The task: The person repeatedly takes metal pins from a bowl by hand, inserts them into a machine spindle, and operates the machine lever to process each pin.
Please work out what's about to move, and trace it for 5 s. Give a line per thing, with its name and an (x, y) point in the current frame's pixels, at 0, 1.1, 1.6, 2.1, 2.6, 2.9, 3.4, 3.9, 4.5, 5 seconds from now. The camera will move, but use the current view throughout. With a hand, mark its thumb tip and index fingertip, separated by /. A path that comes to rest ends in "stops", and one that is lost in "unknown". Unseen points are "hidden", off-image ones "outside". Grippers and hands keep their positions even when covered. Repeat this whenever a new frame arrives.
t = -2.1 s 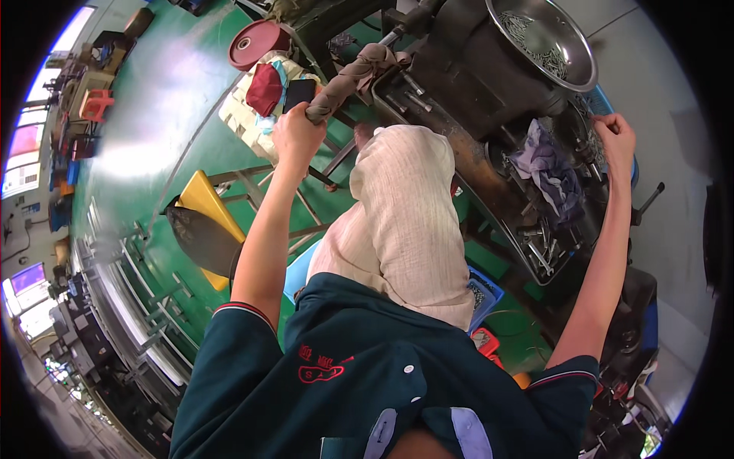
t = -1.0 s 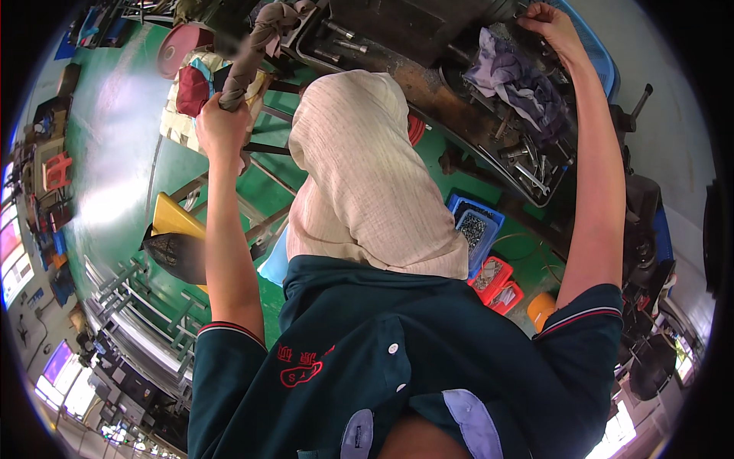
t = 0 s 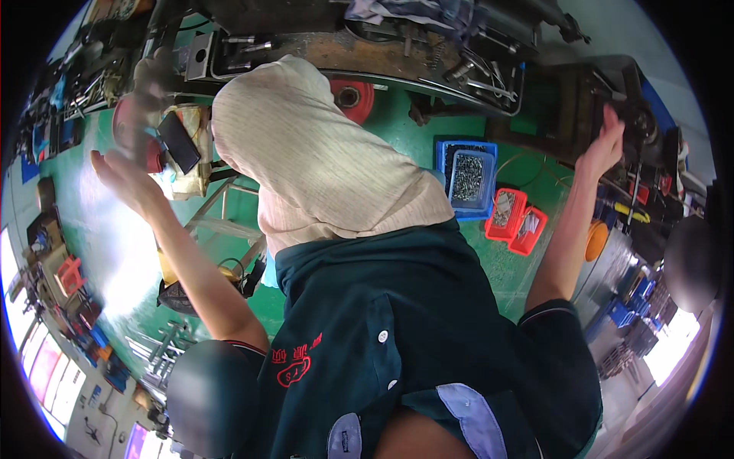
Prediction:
left hand: (108, 152)/(94, 152) (219, 98)/(195, 65) (264, 71)/(262, 50) (144, 183)/(143, 155) (155, 213)/(151, 196) (161, 205)/(156, 189) (167, 197)/(162, 185) (171, 189)/(165, 178) (173, 182)/(171, 174) (179, 173)/(177, 166)
right hand: (615, 119)/(604, 104) (536, 173)/(520, 174) (527, 204)/(514, 204) (343, 102)/(346, 98) (444, 127)/(427, 138) (457, 126)/(430, 126) (465, 113)/(429, 102) unknown

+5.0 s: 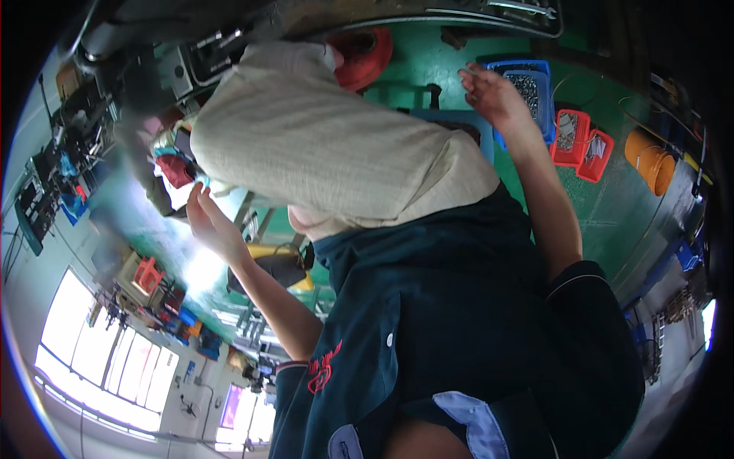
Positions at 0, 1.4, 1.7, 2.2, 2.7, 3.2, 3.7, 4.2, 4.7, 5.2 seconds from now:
cloth-wrapped lever: (142, 170) (143, 147) (144, 145) (143, 147) (144, 143) (146, 149) (152, 144) (161, 141) stops
left hand: (199, 195)/(198, 184) (173, 171)/(169, 180) (174, 173)/(173, 182) (169, 173)/(173, 182) (172, 169)/(171, 177) (172, 170)/(172, 177) (183, 167)/(181, 173) (200, 158)/(200, 165) stops

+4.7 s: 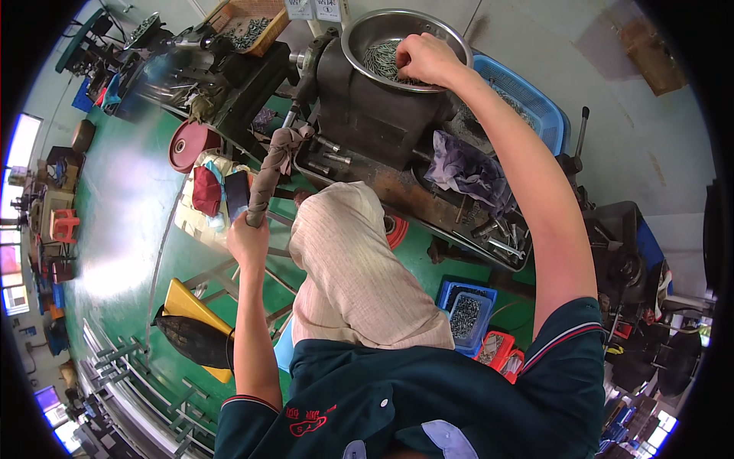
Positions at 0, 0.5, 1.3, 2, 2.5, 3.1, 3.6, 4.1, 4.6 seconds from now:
cloth-wrapped lever: (271, 170) (269, 169) (262, 168) (228, 155) (230, 154) (231, 154) (227, 157) (231, 155) (262, 169)
metal lever with black grip: (581, 131) (581, 131) (581, 131) (581, 131) (594, 177) (586, 195) (583, 192) (582, 131) (582, 131)
small metal pin: hidden (477, 48) (460, 94) (454, 111) stops
left hand: (262, 213)/(253, 215) (262, 213)/(253, 214) (258, 213)/(248, 215) (215, 194)/(208, 197) (215, 195)/(209, 197) (215, 196)/(207, 197) (213, 197)/(206, 198) (215, 195)/(209, 199) (253, 214)/(245, 215)
right hand: (405, 73)/(403, 65) (479, 52)/(482, 53) (459, 114)/(462, 110) (471, 104)/(475, 101) (595, 171)/(603, 176) (591, 212)/(601, 224) (589, 212)/(598, 222) (472, 112)/(472, 107) (467, 116)/(469, 112)

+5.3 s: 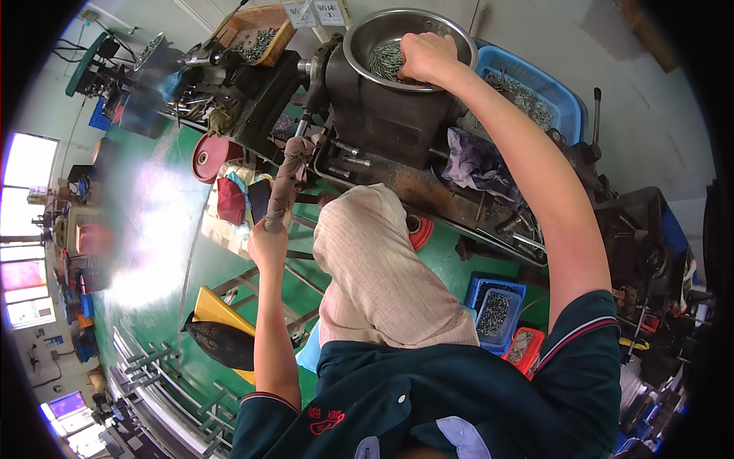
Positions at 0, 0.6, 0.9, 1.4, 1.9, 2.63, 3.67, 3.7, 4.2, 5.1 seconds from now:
cloth-wrapped lever: (286, 178) (284, 177) (282, 177) (282, 176) (252, 164) (249, 165) (253, 164) (254, 163) (272, 174) (289, 177)
metal lever with black grip: (596, 115) (596, 115) (596, 115) (596, 115) (596, 115) (607, 183) (622, 160) (620, 153) (601, 120) (601, 120)
small metal pin: hidden (489, 78) (476, 89) (473, 88) (470, 106) (470, 106) (470, 106) (470, 106) (471, 105) hidden
left hand: (279, 221)/(272, 223) (278, 221)/(271, 221) (281, 220)/(273, 223) (279, 220)/(271, 223) (239, 202)/(235, 208) (239, 204)/(233, 207) (239, 203)/(234, 204) (239, 203)/(234, 204) (264, 218)/(255, 216) (282, 222)/(275, 220)
right hand: (407, 72)/(411, 60) (494, 79)/(495, 79) (478, 109)/(477, 104) (472, 108)/(474, 100) (501, 90)/(506, 89) (614, 203)/(624, 212) (596, 140)/(605, 136) (579, 125)/(587, 118) (474, 108)/(476, 106) (429, 52)/(430, 47)

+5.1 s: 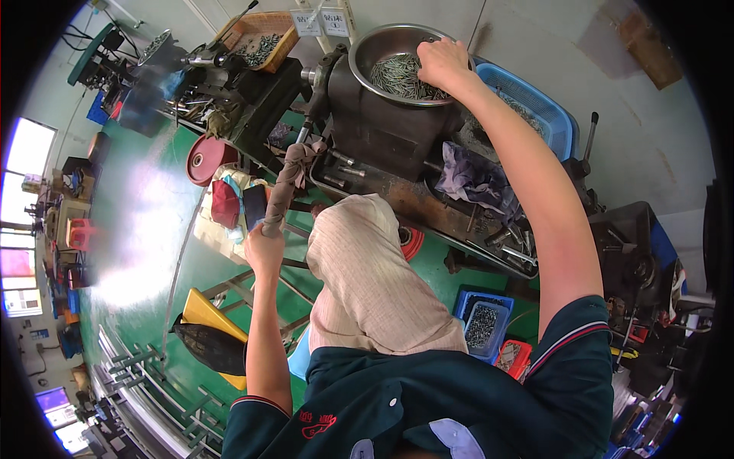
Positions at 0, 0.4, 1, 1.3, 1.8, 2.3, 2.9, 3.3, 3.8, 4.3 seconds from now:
cloth-wrapped lever: (284, 184) (283, 185) (280, 183) (278, 184) (278, 184) (246, 169) (247, 179) (253, 186) (239, 177) (242, 173)
metal lever with black grip: (591, 137) (591, 137) (591, 137) (591, 137) (591, 137) (591, 137) (591, 137) (591, 137) (591, 137) (602, 150)
small metal pin: hidden (432, 53) (468, 102) (464, 102) (462, 103) (463, 103) (462, 122) stops
left hand: (276, 228)/(268, 226) (273, 228)/(270, 226) (278, 226)/(269, 227) (276, 227)/(267, 229) (274, 227)/(265, 227) (232, 207)/(227, 208) (240, 218)/(233, 220) (249, 222)/(243, 222) (231, 211)/(228, 213) (230, 211)/(225, 212)
right hand: (428, 68)/(429, 62) (443, 54)/(445, 53) (482, 108)/(479, 106) (470, 124)/(468, 116) (467, 124)/(467, 115) (469, 119)/(470, 113) (470, 127)/(470, 126) (470, 128)/(471, 127) (471, 127)/(471, 126) (593, 142)/(597, 142)

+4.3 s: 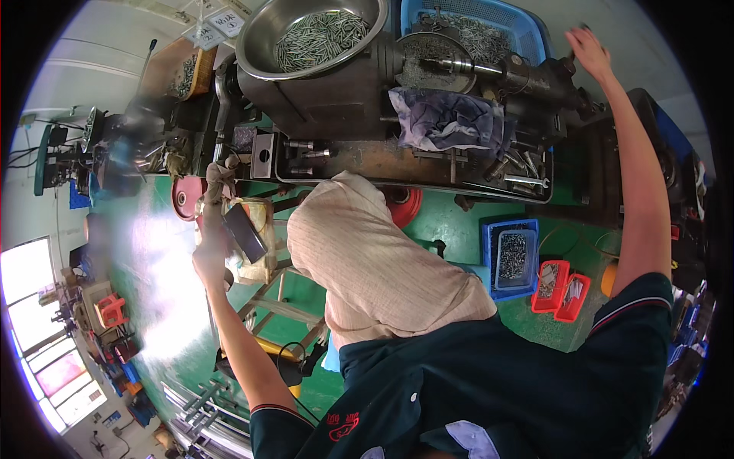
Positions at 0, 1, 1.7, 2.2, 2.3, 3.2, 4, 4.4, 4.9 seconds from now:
cloth-wrapped lever: (212, 203) (214, 202) (217, 200) (247, 201) (247, 200) (250, 201) (244, 201) (243, 202) (217, 200)
metal lever with black grip: (579, 41) (592, 99) (556, 24) stops
small metal pin: hidden hidden hidden hidden hidden hidden (409, 35) (403, 37) (407, 53)
left hand: (217, 243)/(213, 246) (219, 239)/(215, 242) (219, 241)/(214, 240) (254, 246)/(250, 247) (256, 245)/(252, 247) (256, 247)/(253, 244) (257, 244)/(253, 246) (255, 246)/(250, 247) (222, 241)/(218, 245)
right hand: (565, 34)/(571, 33) (607, 121)/(622, 130) (439, 43)/(441, 40) (415, 59)/(415, 56) (417, 58)/(417, 54) (331, 13)/(329, 7) (419, 55)/(419, 51) (415, 60)/(412, 52) (411, 57)/(409, 48)

